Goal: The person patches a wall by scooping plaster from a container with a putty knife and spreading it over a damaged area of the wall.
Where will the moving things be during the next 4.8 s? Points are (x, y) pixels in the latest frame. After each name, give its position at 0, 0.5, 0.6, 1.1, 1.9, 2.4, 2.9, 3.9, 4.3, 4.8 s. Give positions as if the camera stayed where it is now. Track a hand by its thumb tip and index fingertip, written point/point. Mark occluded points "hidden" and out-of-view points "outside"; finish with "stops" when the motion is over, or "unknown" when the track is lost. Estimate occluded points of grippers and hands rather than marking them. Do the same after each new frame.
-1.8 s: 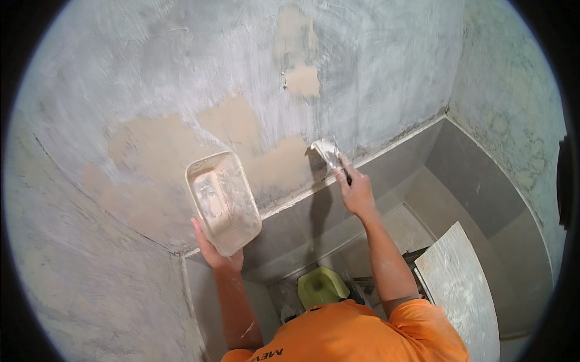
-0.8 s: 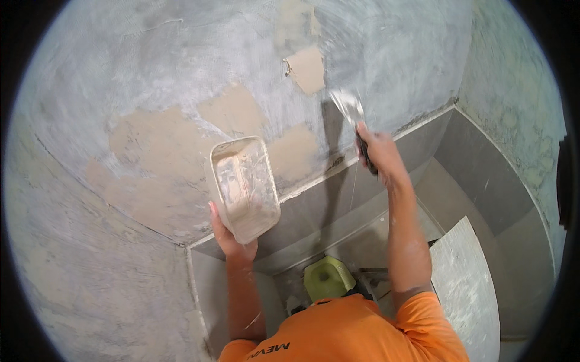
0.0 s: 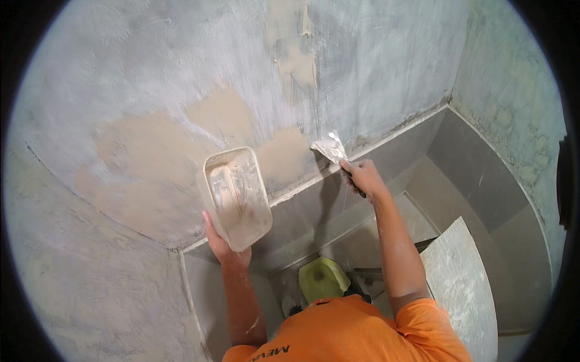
translucent plastic plaster container: (236, 198) (233, 202) (236, 200) (246, 195) (244, 195) (244, 200) (239, 197) (227, 222) (247, 209) (247, 218)
putty knife with black and red handle: (338, 157) (316, 95) (329, 134) (327, 76) (346, 123) (338, 88) (290, 41) (324, 129) (351, 168) (321, 106)
left hand: (203, 216)/(223, 195) (204, 218)/(223, 198) (204, 220)/(221, 200) (210, 209)/(231, 192) (207, 212)/(229, 193) (209, 214)/(229, 198) (204, 213)/(224, 193) (200, 239)/(215, 218) (216, 225)/(235, 206) (220, 234)/(233, 216)
right hand: (341, 159)/(344, 174) (321, 109)/(317, 126) (327, 133)/(324, 147) (336, 77)/(330, 96) (351, 124)/(349, 143) (345, 87)/(346, 110) (302, 45)/(299, 62) (329, 137)/(326, 148) (350, 172)/(350, 183) (327, 131)/(326, 111)

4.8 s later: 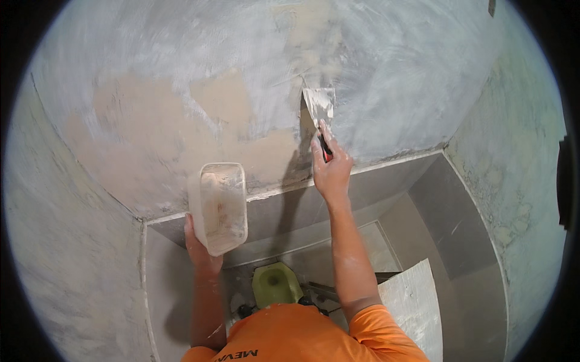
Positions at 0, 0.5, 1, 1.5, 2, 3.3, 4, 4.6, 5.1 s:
translucent plastic plaster container: (218, 207) (237, 209) (228, 213) (229, 213) (226, 219) (190, 239) (194, 243) (187, 243) (182, 247)
putty knife with black and red handle: (321, 119) (316, 194) (315, 162) (323, 173) (307, 199) (284, 181) (327, 170) (319, 183) (275, 200)
left hand: (188, 216)/(206, 202) (204, 215)/(221, 205) (198, 220)/(216, 208) (200, 221)/(216, 209) (198, 229)/(214, 217) (168, 254)/(180, 239) (173, 258)/(185, 243) (166, 260)/(178, 243) (163, 265)/(171, 248)
right hand: (320, 145)/(325, 125) (318, 212)/(321, 193) (306, 185)/(319, 164) (316, 194)/(326, 173) (304, 218)/(310, 200) (276, 182)/(291, 177) (314, 174)/(328, 167) (312, 190)/(321, 178) (270, 211)/(279, 200)

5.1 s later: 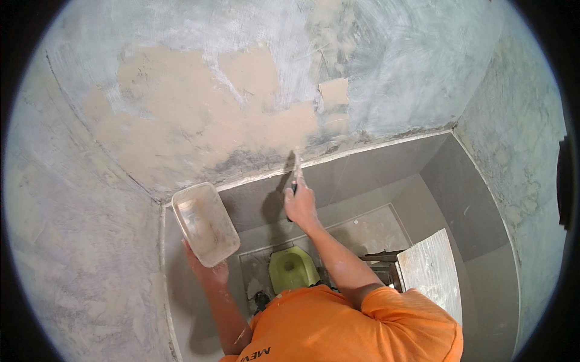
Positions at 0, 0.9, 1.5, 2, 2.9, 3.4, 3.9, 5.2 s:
translucent plastic plaster container: (205, 224) (214, 221) (196, 233) (201, 231) (202, 227) (211, 218) (214, 219) (270, 187)
putty knife with black and red handle: (296, 175) (343, 166) (286, 170) (339, 131) (335, 120) (342, 140) (304, 179) (322, 190)
left hand: (185, 243)/(193, 226) (192, 241)/(203, 225) (179, 253)/(187, 237) (183, 250)/(190, 234) (181, 245)/(192, 228) (206, 235)/(202, 221) (191, 234)/(202, 218) (235, 200)/(254, 185)
right hand: (293, 185)/(300, 175) (331, 173)/(341, 167) (277, 179)/(294, 170) (327, 135)/(342, 132) (323, 139)/(340, 122) (329, 158)/(342, 141) (302, 195)/(311, 173) (332, 193)/(317, 210)

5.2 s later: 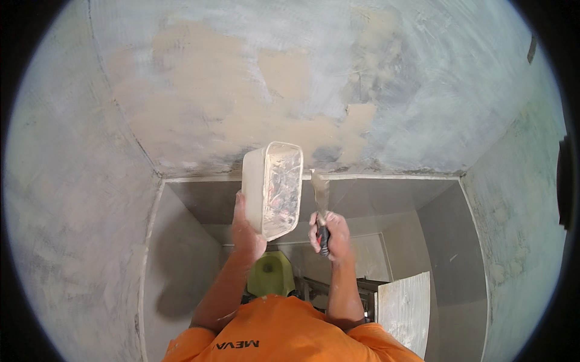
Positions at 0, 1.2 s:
translucent plastic plaster container: (273, 190) (250, 171)
putty knife with black and red handle: (322, 206) (261, 192)
left hand: (235, 195)/(257, 185) (214, 172)/(240, 158)
right hand: (331, 211)/(312, 224) (275, 223)/(273, 197)

